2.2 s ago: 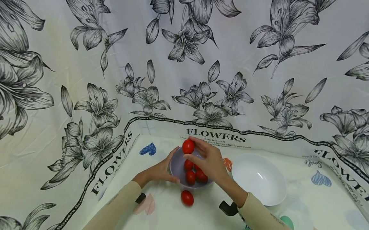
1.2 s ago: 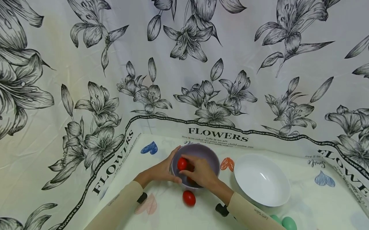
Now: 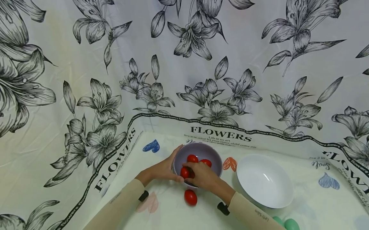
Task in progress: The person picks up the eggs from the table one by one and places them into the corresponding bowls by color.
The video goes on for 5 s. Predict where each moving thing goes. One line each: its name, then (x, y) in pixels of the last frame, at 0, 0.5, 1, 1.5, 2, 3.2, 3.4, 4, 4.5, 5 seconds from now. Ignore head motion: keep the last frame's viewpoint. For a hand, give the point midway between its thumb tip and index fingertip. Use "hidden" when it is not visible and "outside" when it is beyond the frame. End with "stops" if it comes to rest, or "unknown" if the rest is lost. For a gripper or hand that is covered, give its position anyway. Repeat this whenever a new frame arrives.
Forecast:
red egg: (191, 197) (191, 197) (191, 197) (191, 197) (191, 197) (192, 198) (194, 204) (195, 205) (194, 200) (200, 164)
right hand: (179, 175) (179, 176) (180, 168) (186, 156) (185, 174) (181, 202) (186, 206) (188, 209) (190, 202) (195, 167)

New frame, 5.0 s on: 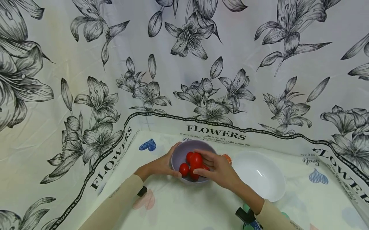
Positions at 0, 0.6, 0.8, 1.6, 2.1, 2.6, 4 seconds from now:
red egg: (196, 162) (186, 149) (184, 150) (184, 155) (184, 155) (186, 157) (188, 158)
right hand: (191, 163) (180, 150) (179, 151) (178, 155) (178, 155) (180, 157) (197, 156)

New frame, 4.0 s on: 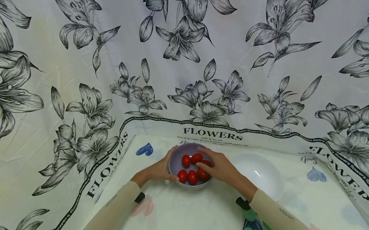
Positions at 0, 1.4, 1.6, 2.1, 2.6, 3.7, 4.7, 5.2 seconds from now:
green egg: hidden outside outside outside outside outside outside (238, 191)
left hand: (173, 163) (174, 162) (174, 162) (174, 161) (184, 160) outside outside (239, 191)
right hand: (194, 159) (274, 179) (275, 180) (272, 176) (271, 175) (272, 175) (273, 179) (271, 178)

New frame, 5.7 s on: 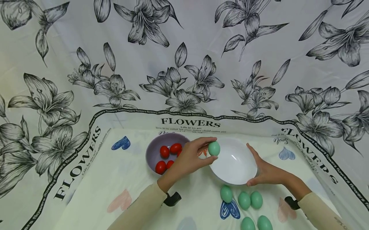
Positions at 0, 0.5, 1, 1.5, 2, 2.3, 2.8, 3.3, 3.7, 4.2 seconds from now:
green egg: (214, 149) (221, 152) (221, 155) (221, 158) (221, 158) (222, 159) (226, 162) (231, 171) stops
left hand: (213, 150) (221, 153) (220, 157) (216, 160) (217, 160) (217, 160) (222, 159) (224, 163) (213, 179) (223, 197)

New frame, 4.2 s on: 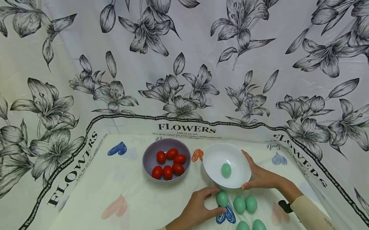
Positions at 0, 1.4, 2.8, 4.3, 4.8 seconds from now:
green egg: (222, 199) (227, 203) (212, 161) (222, 161) (223, 164)
left hand: (219, 200) (228, 206) (210, 163) (221, 163) (222, 167)

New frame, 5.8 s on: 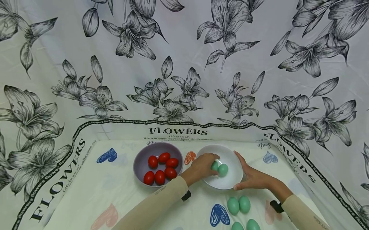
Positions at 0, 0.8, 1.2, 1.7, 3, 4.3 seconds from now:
green egg: (238, 227) (238, 227) (238, 227) (238, 227) (235, 225) (222, 186)
left hand: (217, 167) (232, 199) (236, 228) outside outside (220, 187)

